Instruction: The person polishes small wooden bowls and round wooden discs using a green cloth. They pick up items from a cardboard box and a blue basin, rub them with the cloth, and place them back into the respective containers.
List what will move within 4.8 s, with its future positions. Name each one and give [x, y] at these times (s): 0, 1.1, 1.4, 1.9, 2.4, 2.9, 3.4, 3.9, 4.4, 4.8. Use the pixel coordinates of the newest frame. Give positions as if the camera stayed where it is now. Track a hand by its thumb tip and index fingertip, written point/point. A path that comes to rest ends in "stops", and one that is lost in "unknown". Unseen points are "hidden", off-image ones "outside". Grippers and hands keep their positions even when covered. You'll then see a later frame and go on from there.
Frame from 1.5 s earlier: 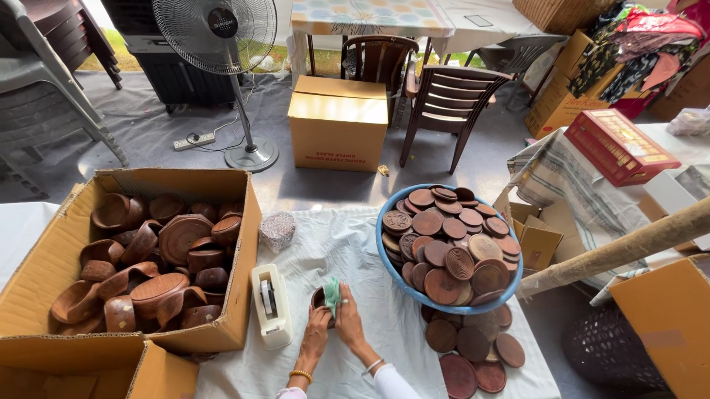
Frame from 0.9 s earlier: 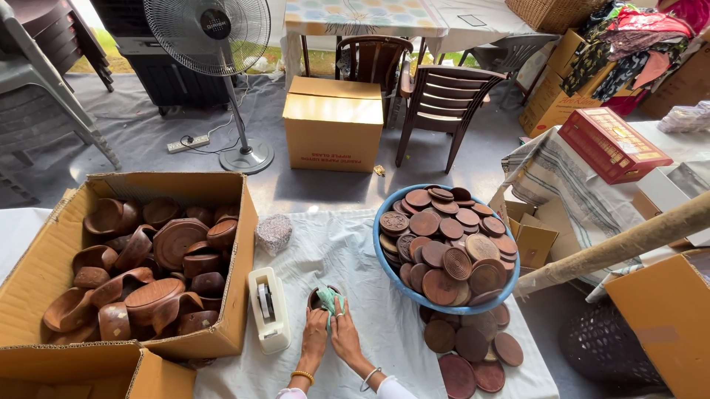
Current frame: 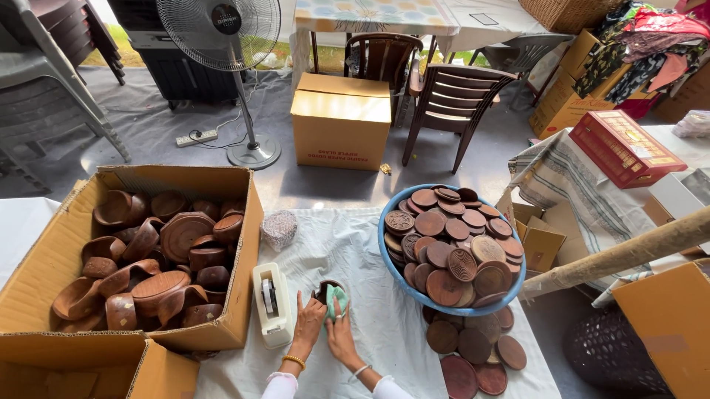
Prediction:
round ribbed wooden holder: [327, 296] [328, 310] [335, 310] [327, 305] [326, 309] [323, 306] [321, 306] [329, 309] [329, 313] [335, 322]
green cloth: [336, 299] [334, 297] [337, 297] [344, 304] [325, 288] [328, 302] [323, 298] [337, 300] [335, 298] [322, 306]
left hand: [322, 312]/[323, 313] [323, 323]/[327, 310] [337, 324]/[331, 321] [330, 323]/[328, 325] [335, 326]/[332, 320] [326, 325]/[330, 318] [331, 323]/[329, 320] [334, 329]/[332, 328] stops
right hand: [327, 318]/[335, 295] [336, 305]/[332, 300] [342, 297]/[331, 297] [332, 319]/[348, 293] [335, 299]/[327, 274] [332, 315]/[336, 292] [332, 302]/[328, 287] [341, 303]/[340, 289] [345, 293]/[344, 282] [317, 296]/[325, 301]

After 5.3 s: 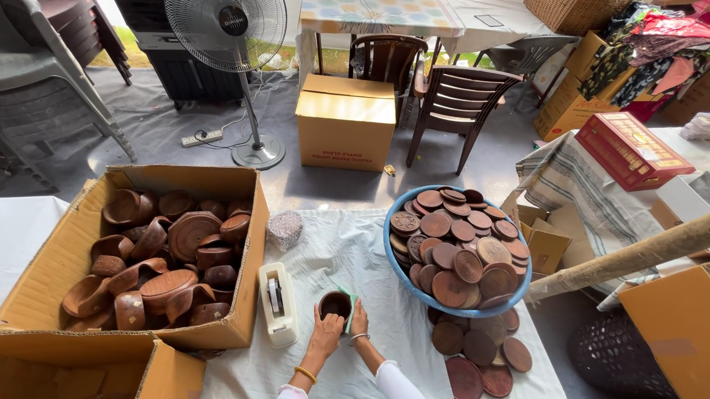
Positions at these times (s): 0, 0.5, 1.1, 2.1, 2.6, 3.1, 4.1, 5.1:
round ribbed wooden holder: [335, 307] [324, 311] [336, 312] [350, 325] [334, 315] [339, 318] [333, 312] [338, 304]
green cloth: [351, 310] [331, 300] [339, 297] [356, 354] [332, 299] [338, 292] [329, 290] [361, 281]
left hand: [336, 329]/[341, 324] [329, 304]/[332, 311] [328, 302]/[336, 308] [331, 302]/[339, 314] [323, 301]/[332, 303] [328, 300]/[331, 306] [323, 300]/[329, 303] [311, 296]/[327, 294]
right hand: [360, 297]/[347, 301] [335, 312]/[337, 292] [334, 310]/[334, 289] [370, 299]/[329, 315] [322, 325]/[334, 291] [348, 299]/[343, 290] [330, 308]/[332, 291] [366, 290]/[354, 284]

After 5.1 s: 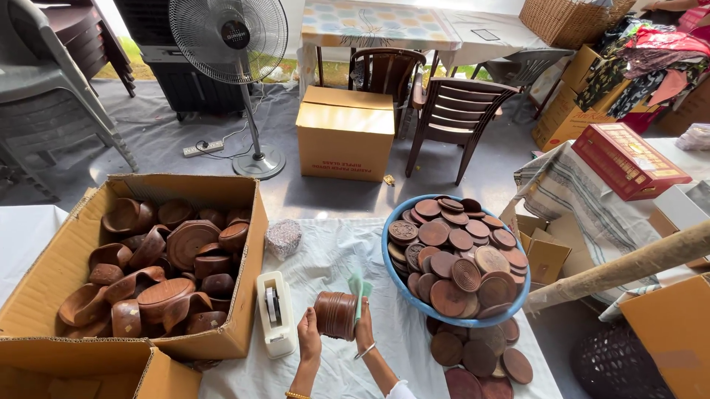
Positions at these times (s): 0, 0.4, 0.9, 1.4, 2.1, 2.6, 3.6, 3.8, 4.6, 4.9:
round ribbed wooden holder: [336, 315] [332, 312] [332, 318] [327, 325] [339, 337] [339, 341] [348, 326] [338, 320] [340, 326] [346, 318]
green cloth: [359, 292] [347, 312] [332, 304] [334, 311] [354, 317] [355, 325] [368, 319] [360, 313] [359, 314] [369, 317]
left hand: [309, 307]/[325, 305] [308, 307]/[322, 304] [320, 315]/[327, 304] [325, 310]/[329, 321] [330, 308]/[328, 321] [337, 307]/[332, 321] [339, 315]/[345, 313] [333, 312]/[338, 309] [351, 329]/[332, 303] [358, 332]/[339, 297]
right hand: [364, 300]/[352, 294] [348, 311]/[353, 292] [338, 321]/[343, 296] [339, 309]/[338, 294] [357, 314]/[341, 318] [355, 320]/[339, 323] [369, 317]/[353, 313] [368, 312]/[352, 309] [370, 312]/[361, 308] [378, 310]/[364, 307]

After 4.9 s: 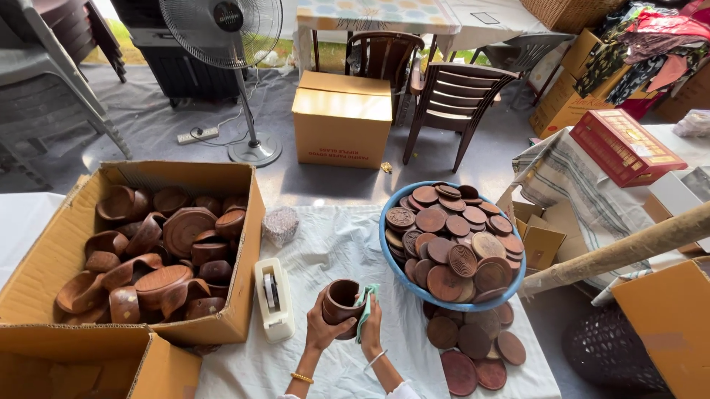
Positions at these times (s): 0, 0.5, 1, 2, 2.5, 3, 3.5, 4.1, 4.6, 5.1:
round ribbed wooden holder: [343, 306] [339, 314] [345, 323] [343, 334] [349, 330] [332, 300] [342, 302] stops
green cloth: [366, 305] [351, 307] hidden hidden [357, 351] [375, 299] [384, 305] [425, 299] [463, 259] [448, 247]
left hand: [356, 319]/[335, 285] [348, 335]/[336, 291] [350, 346]/[346, 301] [346, 357]/[349, 311] [340, 346]/[356, 311] [348, 312]/[319, 287] [355, 318]/[326, 288] [350, 321]/[334, 288] [344, 322]/[329, 284] [328, 316]/[321, 299]
right hand: [375, 298]/[361, 295] [350, 305]/[351, 302] [344, 325]/[337, 319] [343, 334]/[340, 332] [341, 332]/[340, 321] [380, 305]/[388, 298] [378, 324]/[380, 311] [445, 299]/[441, 291] [452, 269]/[464, 261] [444, 250]/[453, 240]

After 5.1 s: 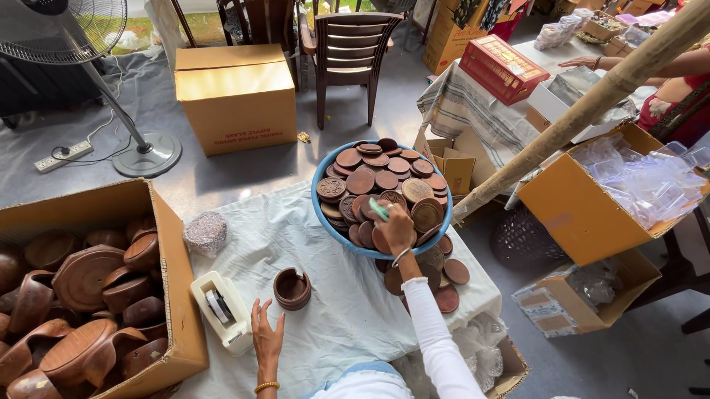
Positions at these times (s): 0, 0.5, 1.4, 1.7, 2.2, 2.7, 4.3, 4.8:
green cloth: [378, 209] [368, 220] [325, 263] [314, 287] [337, 310] [325, 311] hidden hidden
carved brown wooden disc: [371, 208] [370, 207] [302, 261] [296, 283] [294, 283] [300, 284] stops
left hand: [282, 314]/[270, 299] [280, 315]/[269, 299] [307, 287]/[289, 246] [302, 298]/[294, 257] [303, 298]/[286, 258] [332, 324]/[327, 293] unknown
right hand: [376, 214]/[381, 202] [357, 216]/[375, 201] [316, 247]/[315, 250] [302, 269]/[302, 272] [332, 292]/[333, 295] [337, 287]/[331, 282] [407, 172]/[413, 162] [397, 151]/[402, 159]

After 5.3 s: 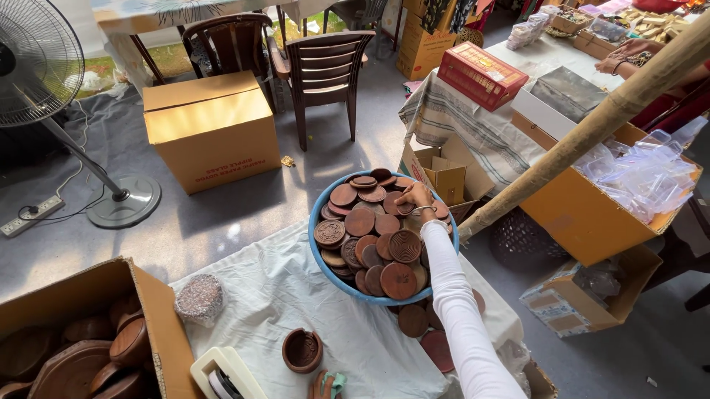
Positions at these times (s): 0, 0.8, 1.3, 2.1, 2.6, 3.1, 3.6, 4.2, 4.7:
green cloth: [335, 382] [334, 392] outside outside outside outside stops
reddish-brown wooden disc: [404, 204] [384, 235] [301, 374] [299, 360] [308, 351] [403, 255] [396, 247] [402, 237] [402, 237]
dark wooden disc: hidden hidden [376, 268] [376, 268] [376, 268] [376, 268] [376, 268] [373, 270] [395, 264]
left hand: [341, 398]/[335, 377] outside/[329, 382] outside/[331, 394] outside/[331, 395] outside/[332, 396] outside/[333, 398] stops
right hand: [396, 203]/[407, 197] [391, 236]/[391, 227] [312, 376]/[303, 373] [300, 349]/[299, 339] [303, 350]/[302, 341] [383, 258]/[410, 232] [382, 257]/[406, 232] [385, 274]/[365, 261] [398, 256]/[395, 245]

